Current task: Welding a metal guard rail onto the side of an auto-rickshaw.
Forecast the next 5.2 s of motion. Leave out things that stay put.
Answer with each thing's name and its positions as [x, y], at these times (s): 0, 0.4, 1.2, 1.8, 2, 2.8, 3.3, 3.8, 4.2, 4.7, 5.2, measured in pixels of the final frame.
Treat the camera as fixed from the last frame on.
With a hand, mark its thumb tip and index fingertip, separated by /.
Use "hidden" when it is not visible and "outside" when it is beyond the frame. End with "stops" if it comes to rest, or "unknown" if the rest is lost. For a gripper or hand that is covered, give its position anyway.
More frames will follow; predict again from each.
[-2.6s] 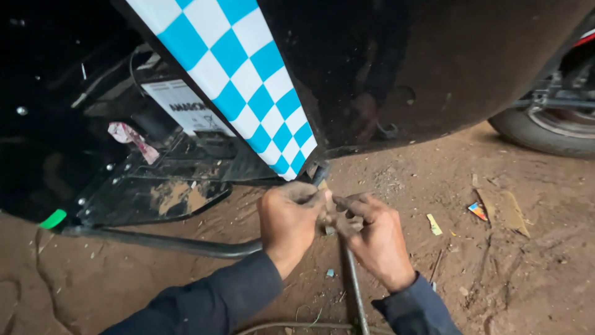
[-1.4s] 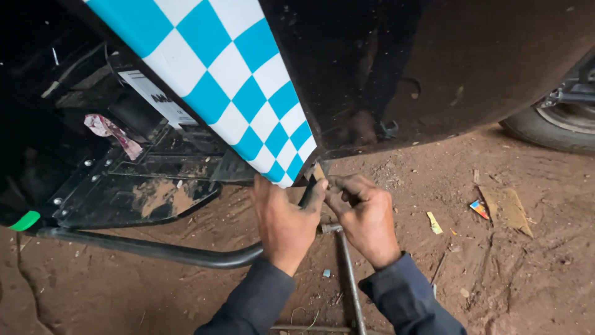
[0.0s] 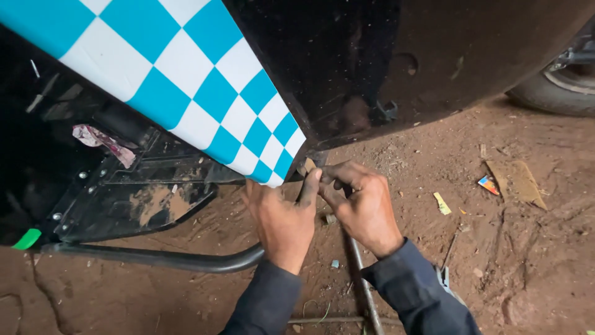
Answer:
steel hammer: [359, 265] [359, 265] [353, 247] [357, 266] [358, 269] [331, 264] [332, 278] [350, 277] [332, 274] [339, 278] [343, 260]
left hand: [320, 173]/[290, 158] [322, 168]/[288, 156] [317, 170]/[293, 164] [315, 171]/[294, 164] [314, 169]/[292, 163] [312, 161]/[294, 174] [311, 160]/[297, 165] [309, 156]/[293, 166] [311, 157]/[293, 162] [304, 153]/[290, 163] [310, 153]/[293, 161]
right hand: [322, 186]/[325, 172] [329, 184]/[330, 169] [352, 274]/[364, 260] [363, 245]/[345, 244] [377, 232]/[347, 237] [343, 225]/[327, 236] [346, 226]/[341, 239] [368, 225]/[357, 233] [345, 221]/[341, 236] [354, 226]/[346, 232] [345, 204]/[336, 211]

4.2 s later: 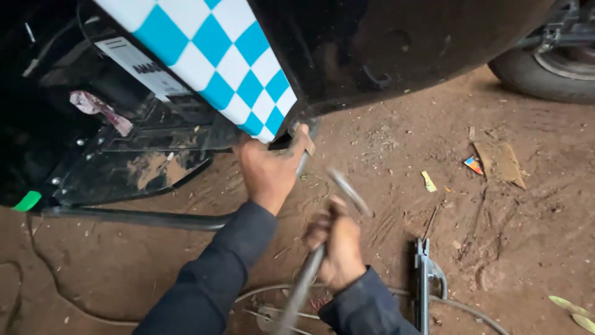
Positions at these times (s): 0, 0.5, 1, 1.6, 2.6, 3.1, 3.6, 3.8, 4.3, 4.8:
steel hammer: [321, 249] [326, 254] [330, 238] [333, 243] [326, 238] [320, 244] [322, 243] [324, 245] [319, 239] [362, 224]
small flat metal strip: [306, 140] [298, 145] [305, 134] [304, 136] [311, 134] [309, 134] [309, 139] [304, 134] [306, 133] [331, 145]
left hand: [305, 129]/[288, 134] [299, 125]/[284, 135] [305, 126]/[287, 134] [305, 131]/[289, 133] [311, 123]/[294, 128] [307, 129]/[292, 130] [310, 131]/[294, 134] [306, 129]/[287, 138] [308, 130]/[292, 135] [299, 155]/[310, 129]
right hand: [336, 200]/[331, 214] [344, 204]/[336, 209] [337, 182]/[328, 188] [344, 189]/[333, 192] [326, 184]/[327, 194] [342, 198]/[334, 192] [349, 201]/[345, 208] [332, 194]/[331, 202] [312, 201]/[314, 210] [366, 231]/[375, 224]

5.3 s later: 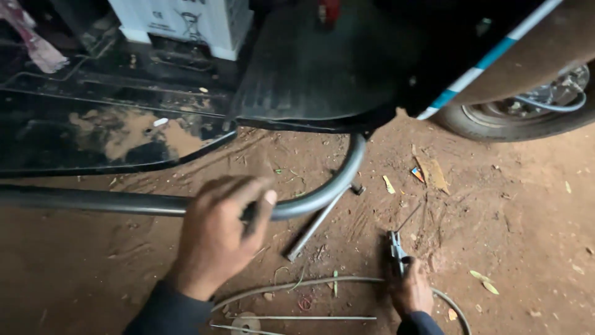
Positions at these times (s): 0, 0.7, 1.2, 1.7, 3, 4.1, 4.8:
welding electrode holder: [399, 255] [543, 296] [408, 242] [386, 213] [362, 224] [367, 234] [370, 229]
left hand: [272, 195]/[268, 184] [267, 193]/[266, 174] [267, 195]/[266, 163] [265, 194]/[266, 164] [267, 193]/[268, 168] stops
right hand: [391, 275]/[409, 264] [494, 313]/[531, 260] [425, 287]/[456, 221] [407, 265]/[437, 196] [379, 256]/[416, 181] [381, 263]/[413, 184] [373, 254]/[417, 178]

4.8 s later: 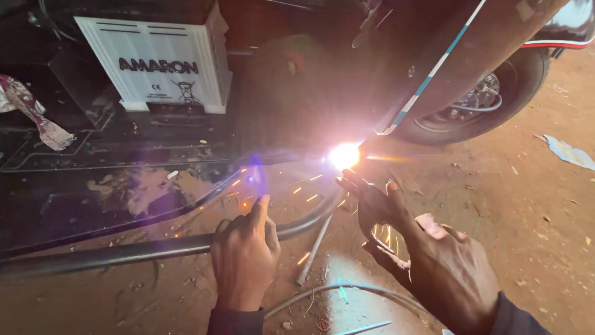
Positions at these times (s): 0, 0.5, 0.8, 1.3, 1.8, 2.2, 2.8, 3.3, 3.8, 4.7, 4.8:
welding electrode holder: [377, 207] [381, 221] [382, 211] [383, 212] [392, 219] [391, 214] [397, 218] [489, 237] [452, 231] [377, 213] [367, 209]
left hand: [265, 219]/[265, 196] [269, 222]/[263, 194] [267, 222]/[263, 197] [269, 219]/[267, 192] [266, 219]/[265, 192] [266, 218]/[265, 190] [266, 219]/[264, 194] [280, 214]/[271, 200] [285, 239]/[252, 231] [267, 222]/[248, 219] [261, 214]/[242, 211]
right hand: [373, 248]/[392, 174] [405, 276]/[408, 200] [395, 255]/[419, 186] [384, 250]/[422, 175] [390, 263]/[438, 185] [385, 248]/[429, 172] [409, 265]/[445, 195] [464, 279]/[510, 216] [417, 262]/[425, 246] [353, 232]/[375, 198] [345, 235]/[365, 196]

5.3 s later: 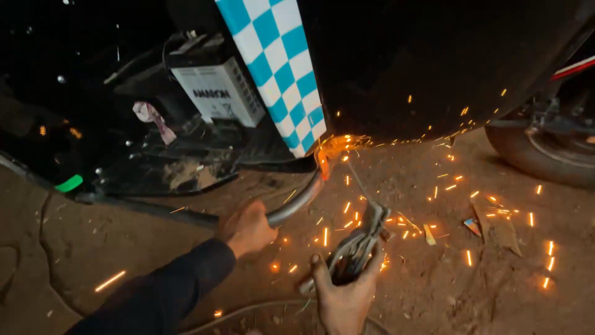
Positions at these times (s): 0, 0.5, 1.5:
welding electrode holder: [357, 249] [338, 251] [329, 248]
left hand: [274, 223]/[263, 217] [262, 244]/[254, 243] [262, 244]/[255, 242]
right hand: [317, 259]/[373, 236] [301, 264]/[356, 234] [295, 263]/[347, 231]

